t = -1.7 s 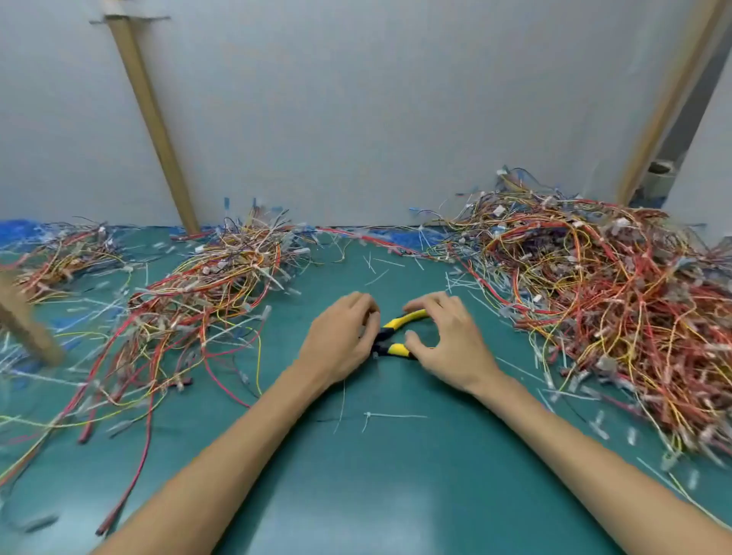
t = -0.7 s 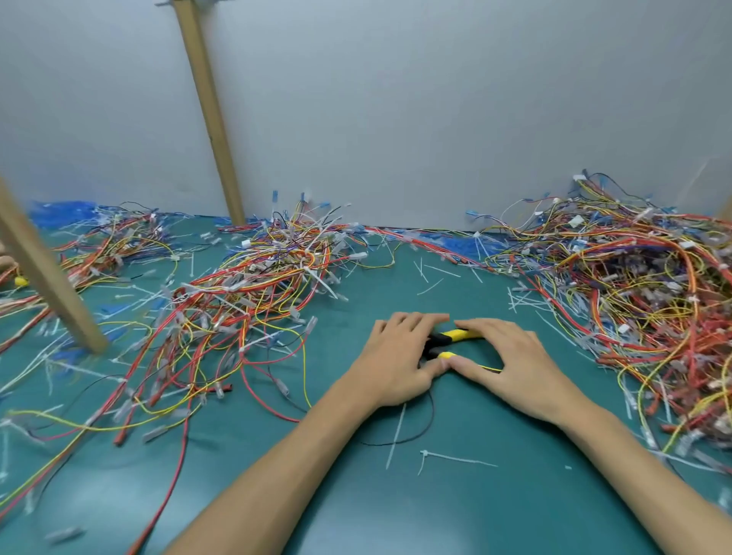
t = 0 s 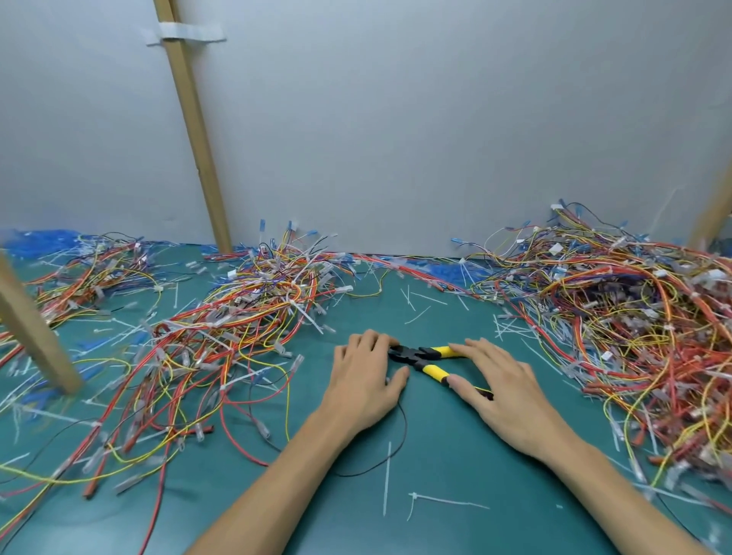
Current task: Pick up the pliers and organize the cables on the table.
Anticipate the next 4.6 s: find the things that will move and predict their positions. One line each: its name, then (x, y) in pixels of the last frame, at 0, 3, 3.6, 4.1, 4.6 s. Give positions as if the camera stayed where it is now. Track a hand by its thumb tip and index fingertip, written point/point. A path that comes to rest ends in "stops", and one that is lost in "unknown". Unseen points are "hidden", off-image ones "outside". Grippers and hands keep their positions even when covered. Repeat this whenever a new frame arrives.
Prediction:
red and yellow wire harness: hidden (264, 308) (338, 250) (367, 334) (392, 338)
left hand: (408, 362)/(398, 340) (364, 340)/(369, 337) (272, 308)/(279, 284) (345, 346)/(316, 301) (453, 374)/(420, 390)
right hand: (454, 377)/(450, 346) (333, 295)/(332, 290) (426, 228)/(427, 229) (445, 344)/(429, 326) (442, 328)/(447, 339)

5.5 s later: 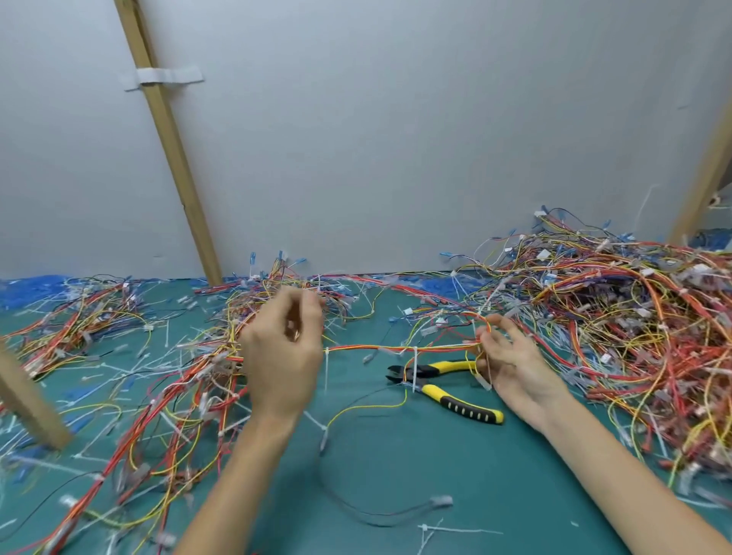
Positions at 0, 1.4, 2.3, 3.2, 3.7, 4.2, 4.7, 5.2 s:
red and yellow wire harness: (406, 349) (370, 358) (420, 349) (405, 377) (408, 372) (405, 381) (404, 392) (400, 400)
left hand: (308, 295)/(319, 307) (306, 344)/(301, 348) (277, 356)/(266, 326) (391, 388)/(386, 339) (360, 371)/(363, 382) (379, 386)/(379, 377) (385, 395)/(381, 392) (385, 386)/(376, 412)
right hand: (480, 336)/(484, 317) (411, 359)/(404, 335) (419, 351)/(416, 365) (393, 376)/(392, 370) (403, 370)/(404, 368) (395, 379)/(397, 384) (390, 393)/(396, 396) (390, 400)/(398, 407)

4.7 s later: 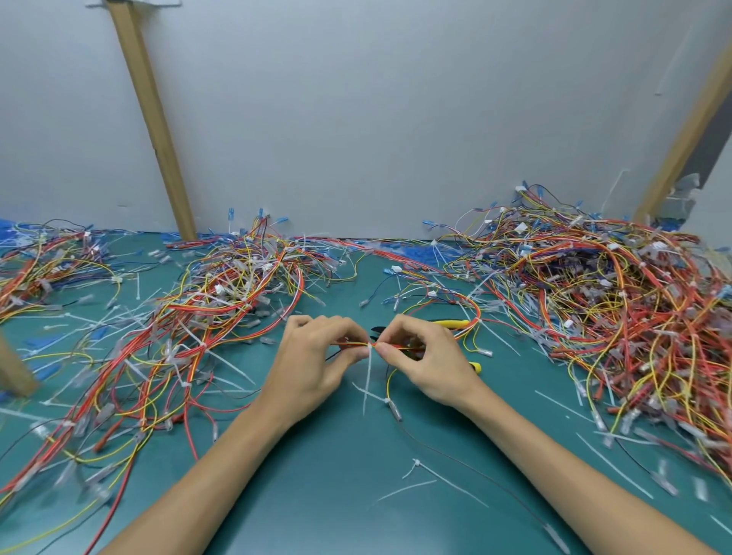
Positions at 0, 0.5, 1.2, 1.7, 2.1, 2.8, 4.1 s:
red and yellow wire harness: (389, 346) (385, 353) (385, 344) (390, 350) (392, 353) (392, 314) (404, 331)
left hand: (371, 347)/(368, 345) (371, 340)/(362, 363) (371, 345)/(368, 339) (379, 351)/(363, 355) (381, 355)/(367, 360) (318, 307)/(321, 322) (420, 330)/(416, 331)
right hand: (375, 346)/(381, 349) (374, 353)/(383, 359) (374, 344)/(376, 340) (374, 342)/(382, 350) (390, 342)/(391, 351) (431, 326)/(417, 303) (421, 315)/(427, 320)

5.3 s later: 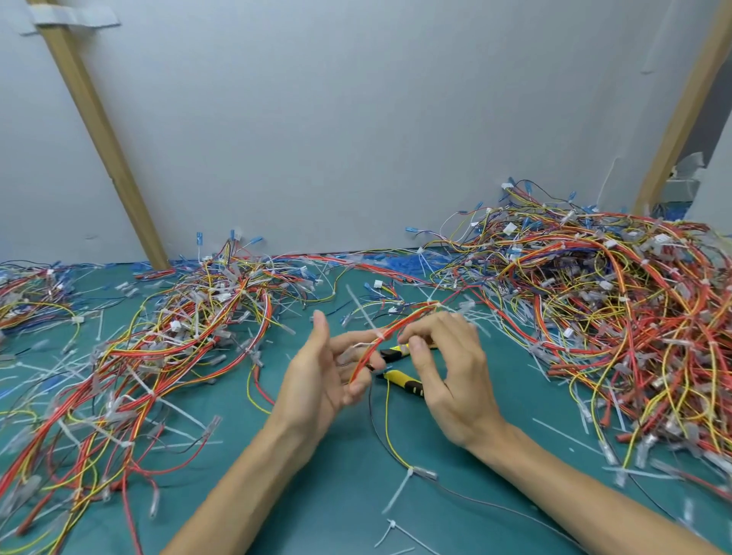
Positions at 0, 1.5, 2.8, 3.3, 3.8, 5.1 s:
red and yellow wire harness: (381, 341) (390, 359) (387, 353) (384, 374) (388, 360) (381, 371)
left hand: (322, 310)/(387, 336) (356, 380)/(373, 372) (336, 364)/(356, 357) (346, 345)/(356, 335) (393, 360)/(392, 351) (396, 368)/(381, 369)
right hand: (417, 334)/(404, 342) (429, 331)/(420, 318) (419, 340)/(418, 341) (409, 347)/(396, 342) (387, 361)/(394, 348) (405, 369)/(429, 382)

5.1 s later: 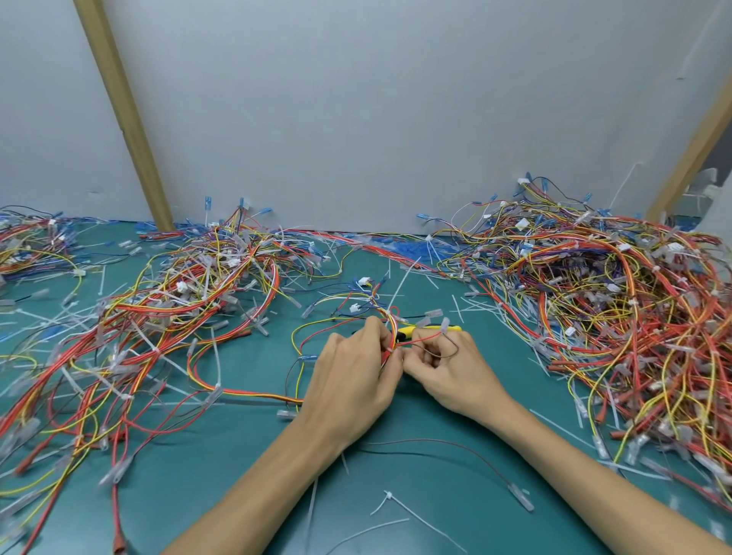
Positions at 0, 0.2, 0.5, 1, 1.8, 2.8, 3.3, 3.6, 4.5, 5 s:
red and yellow wire harness: (387, 350) (386, 351) (379, 342) (411, 342) (389, 331) (373, 328) (390, 355) (371, 362) (381, 357) (377, 356)
left hand: (402, 349)/(387, 348) (400, 354)/(385, 352) (394, 342)/(382, 345) (407, 355)/(425, 338) (377, 327)/(396, 331) (360, 315)/(378, 337) (399, 328)/(416, 345) (381, 329)/(388, 334) (393, 337)/(385, 344) (389, 338)/(380, 350)
right hand: (409, 351)/(432, 365) (409, 352)/(432, 365) (401, 340)/(426, 359) (431, 308)/(411, 321) (443, 328)/(438, 302) (423, 338)/(420, 321) (408, 338)/(401, 326) (408, 342)/(401, 316) (394, 343)/(409, 350) (416, 321)/(425, 334)

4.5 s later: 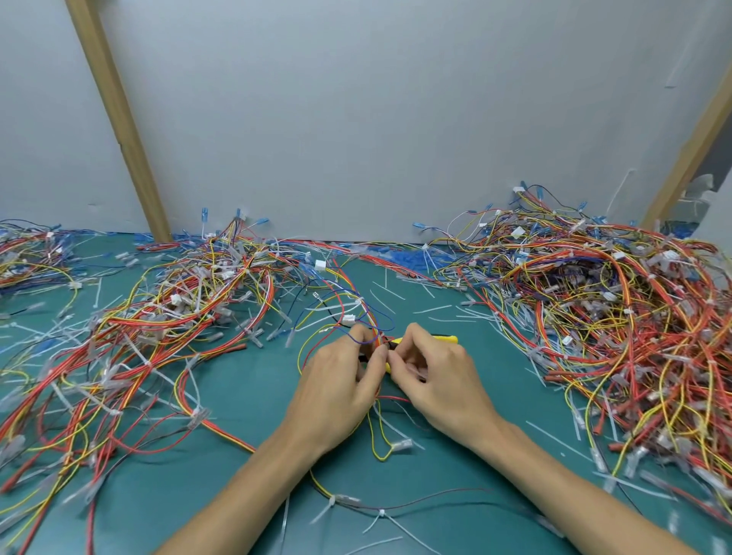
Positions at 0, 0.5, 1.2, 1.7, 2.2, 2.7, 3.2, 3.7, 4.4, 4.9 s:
red and yellow wire harness: (375, 368) (371, 368) (385, 363) (394, 351) (400, 350) (406, 358) (405, 363) (416, 377) (419, 377) (418, 383)
left hand: (387, 349)/(379, 356) (383, 350)/(373, 361) (404, 363)/(396, 373) (403, 371)/(387, 346) (390, 359)/(397, 349) (397, 352)/(391, 373) (409, 367)/(392, 386) (418, 395)/(398, 408) (419, 397)/(395, 411) (396, 340)/(393, 340)
right hand: (388, 354)/(403, 361) (410, 332)/(419, 345) (408, 335)/(403, 357) (419, 290)/(422, 333) (421, 321)/(412, 333) (408, 357)/(405, 357) (413, 362)/(408, 361) (433, 339)/(404, 347) (436, 336)/(427, 318) (424, 342)/(419, 326)

